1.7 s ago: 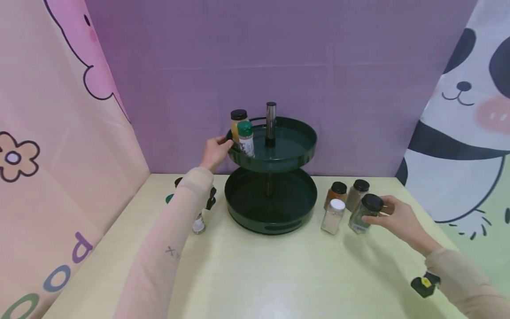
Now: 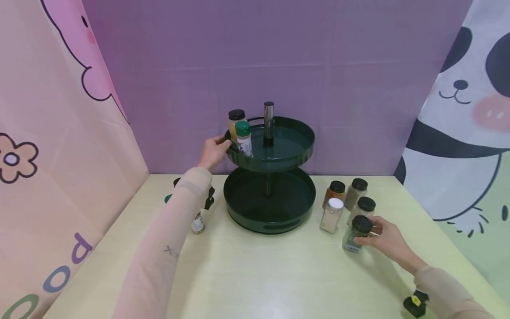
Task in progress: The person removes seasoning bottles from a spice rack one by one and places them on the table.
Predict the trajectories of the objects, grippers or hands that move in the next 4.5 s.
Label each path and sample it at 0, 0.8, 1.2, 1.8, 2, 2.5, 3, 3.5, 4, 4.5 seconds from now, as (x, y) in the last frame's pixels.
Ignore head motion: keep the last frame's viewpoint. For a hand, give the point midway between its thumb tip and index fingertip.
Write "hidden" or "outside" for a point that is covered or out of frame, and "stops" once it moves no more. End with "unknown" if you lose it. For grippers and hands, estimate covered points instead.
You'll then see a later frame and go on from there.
left hand: (230, 138) (231, 138) (232, 138) (225, 141) (222, 146) (227, 160) (229, 170) (227, 164) (236, 136) (250, 132)
right hand: (359, 229) (360, 229) (366, 224) (363, 190) (355, 170) (327, 135) (311, 131) (312, 135) stops

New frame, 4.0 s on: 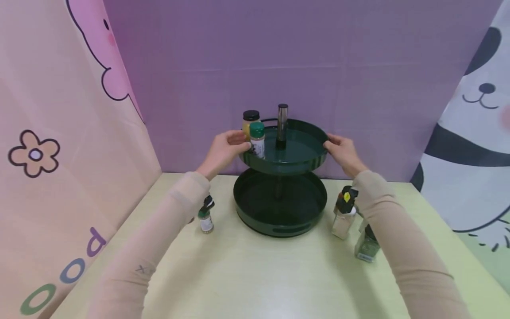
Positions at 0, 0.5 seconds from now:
left hand: (249, 137) (263, 133)

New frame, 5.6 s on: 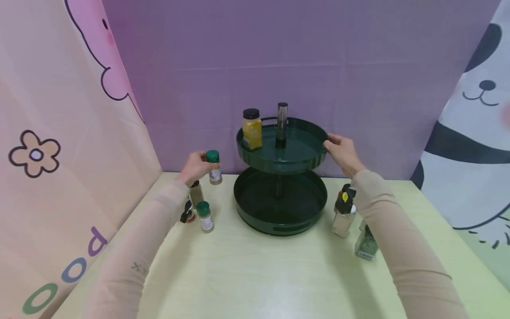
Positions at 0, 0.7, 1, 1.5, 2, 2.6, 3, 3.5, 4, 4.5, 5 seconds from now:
green-capped bottle with white label: (214, 167) (211, 182) (211, 186) (211, 192) (212, 195) stops
left hand: (218, 162) (215, 177) (214, 181) (213, 186) (214, 188) (214, 190) (214, 191) (215, 190) (216, 185) (216, 168) (222, 134)

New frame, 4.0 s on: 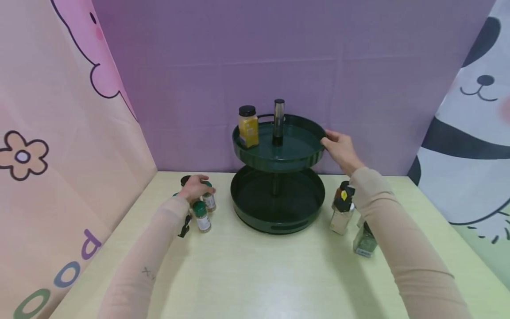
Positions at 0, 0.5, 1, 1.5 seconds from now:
left hand: (212, 184) (212, 167) (218, 132) (237, 121)

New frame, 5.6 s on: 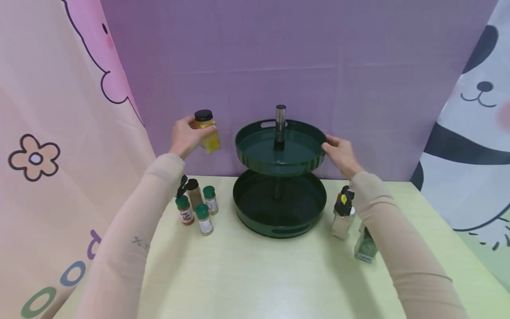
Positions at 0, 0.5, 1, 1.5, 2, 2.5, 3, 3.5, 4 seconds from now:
black-capped jar of yellow spice: (207, 131) (193, 134) (178, 140) (163, 149) (154, 159) (156, 171) (159, 183) (161, 195) (161, 204)
left hand: (210, 125) (196, 128) (180, 134) (165, 143) (155, 152) (157, 164) (160, 178) (161, 190) (162, 200)

